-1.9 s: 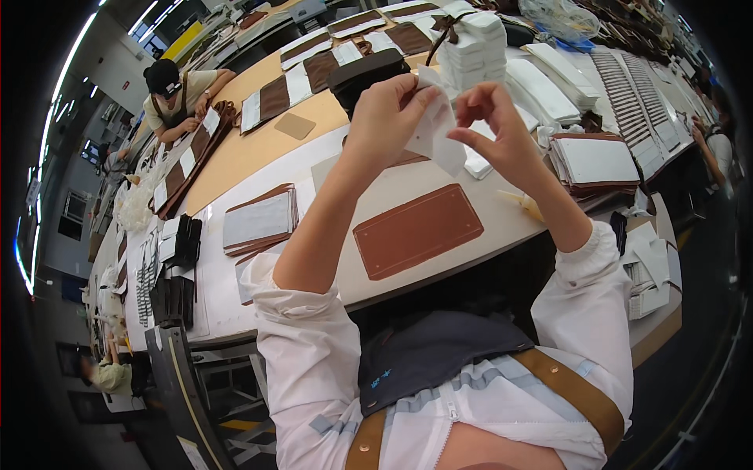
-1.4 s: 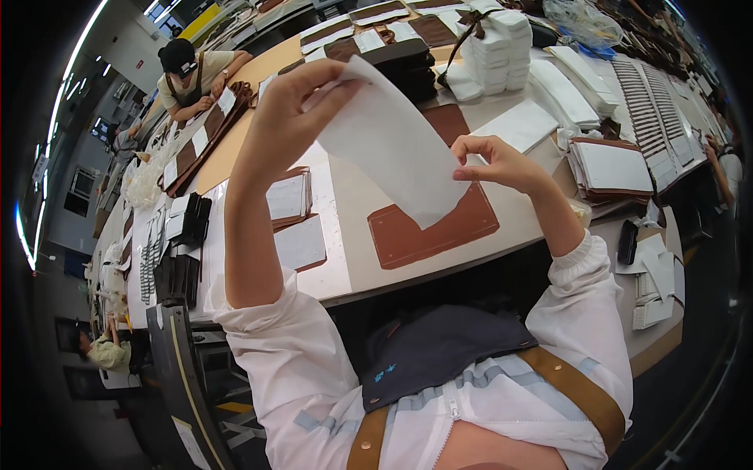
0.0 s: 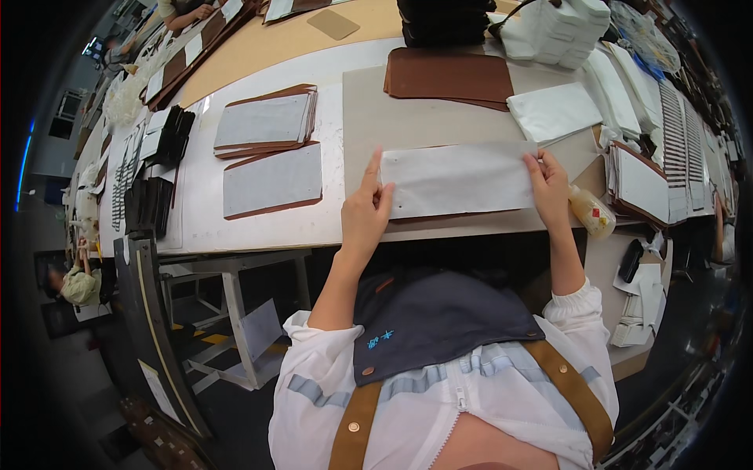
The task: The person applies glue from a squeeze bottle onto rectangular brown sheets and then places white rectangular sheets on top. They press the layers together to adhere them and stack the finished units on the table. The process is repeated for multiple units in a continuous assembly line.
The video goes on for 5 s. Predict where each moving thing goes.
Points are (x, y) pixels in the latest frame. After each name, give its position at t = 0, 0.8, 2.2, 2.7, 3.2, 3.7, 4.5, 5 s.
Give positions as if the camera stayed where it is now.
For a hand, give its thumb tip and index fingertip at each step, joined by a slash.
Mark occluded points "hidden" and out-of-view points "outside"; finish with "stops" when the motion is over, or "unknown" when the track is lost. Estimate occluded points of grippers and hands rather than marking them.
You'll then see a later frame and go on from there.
left hand: (391, 187)/(377, 153) (396, 189)/(390, 174) (391, 192)/(384, 175) (391, 192)/(383, 175) (391, 196)/(382, 174) (386, 197)/(381, 173) (391, 213)/(379, 179) (409, 188)/(415, 160)
right hand: (527, 156)/(523, 161) (521, 155)/(519, 156) (510, 169)/(512, 160) (509, 169)/(512, 161) (511, 175)/(511, 160) (511, 178)/(510, 162) (512, 178)/(510, 158) (498, 172)/(493, 151)

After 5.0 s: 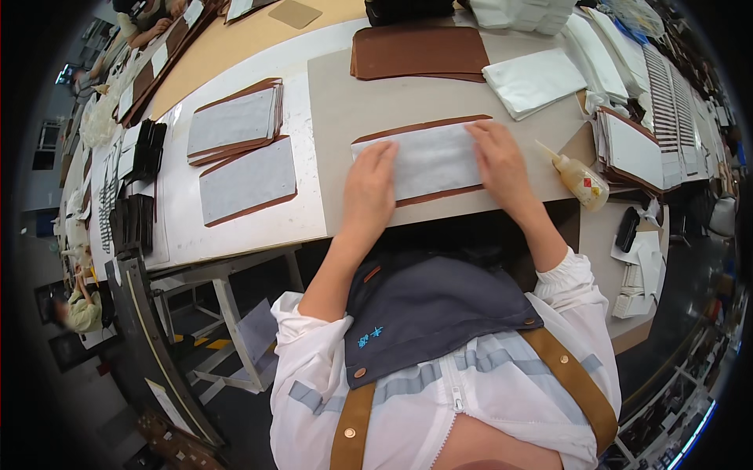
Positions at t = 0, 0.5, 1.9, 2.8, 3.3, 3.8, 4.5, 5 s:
white rectangular sheet: (431, 161) (427, 159) (428, 158) (425, 161) (397, 141) (233, 125) stops
brown rectangular sheet: (431, 162) (424, 160) (427, 159) (425, 162) (398, 143) (233, 126) stops
left hand: (386, 173)/(389, 143) (410, 183)/(387, 138) (444, 227)/(428, 175) (327, 157)/(335, 149) (327, 134)/(322, 137) (184, 118)/(172, 117) (398, 77)/(398, 64) (387, 70)/(385, 64)
right hand: (479, 147)/(471, 125) (446, 181)/(458, 123) (499, 190)/(503, 154) (472, 173)/(492, 124) (481, 168)/(501, 127) (479, 168)/(497, 129) (479, 168)/(497, 132) (520, 172)/(536, 145)

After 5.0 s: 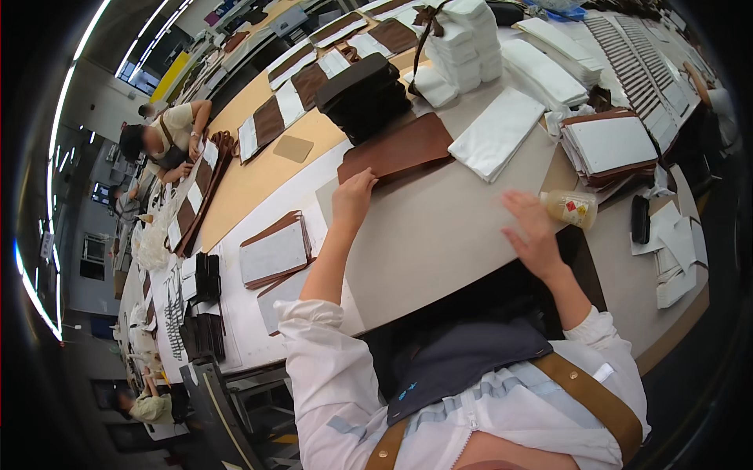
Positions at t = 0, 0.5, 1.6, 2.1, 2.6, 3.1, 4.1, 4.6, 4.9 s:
brown rectangular sheet: (395, 150) (428, 230) (437, 244) stops
glue squeeze bottle: (569, 208) (568, 204) (527, 196) (524, 198) (514, 204) (477, 221) (401, 222) (396, 220) (407, 240)
left hand: (375, 182)/(372, 177) (410, 268)/(414, 260) (376, 286)/(381, 276) (369, 288)/(372, 279) stops
right hand: (507, 227)/(510, 197) (578, 214)/(593, 188) (527, 198)/(550, 182) (522, 202)/(548, 181) (512, 209)/(537, 185) (472, 231)/(494, 198) (404, 237)/(406, 195) (404, 224)/(395, 190) (415, 244)/(401, 208)

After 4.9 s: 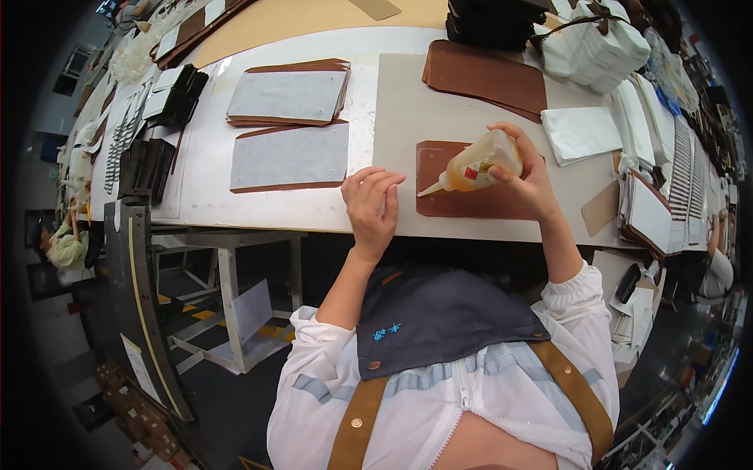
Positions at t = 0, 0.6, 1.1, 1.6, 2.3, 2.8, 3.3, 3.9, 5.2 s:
glue squeeze bottle: (481, 163) (604, 152) (602, 159) (606, 171) (618, 219) (590, 263) (581, 263) (539, 255) (645, 244)
right hand: (488, 173)/(491, 129) (626, 156)/(616, 139) (603, 158)/(612, 141) (605, 170)/(613, 148) (633, 222)/(629, 201) (581, 265)/(604, 264) (559, 265)/(592, 264) (504, 265)/(546, 253) (565, 157)/(570, 152)

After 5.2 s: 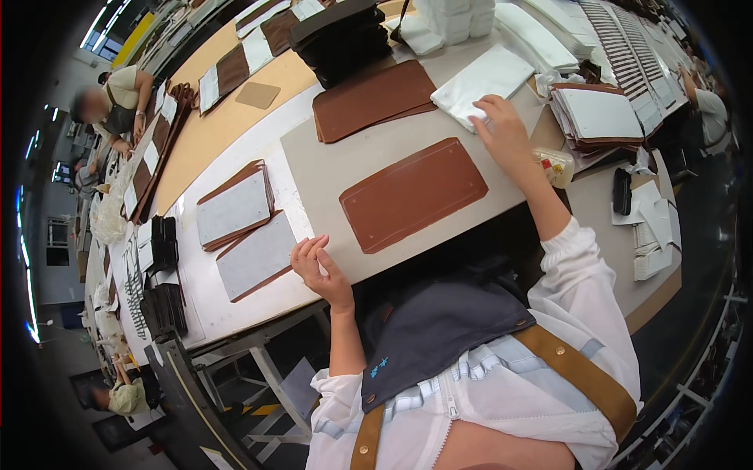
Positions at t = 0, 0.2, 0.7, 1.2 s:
right hand: (478, 122)/(480, 114) (467, 116)/(472, 116) (473, 103)/(475, 105) (465, 103)/(472, 103)

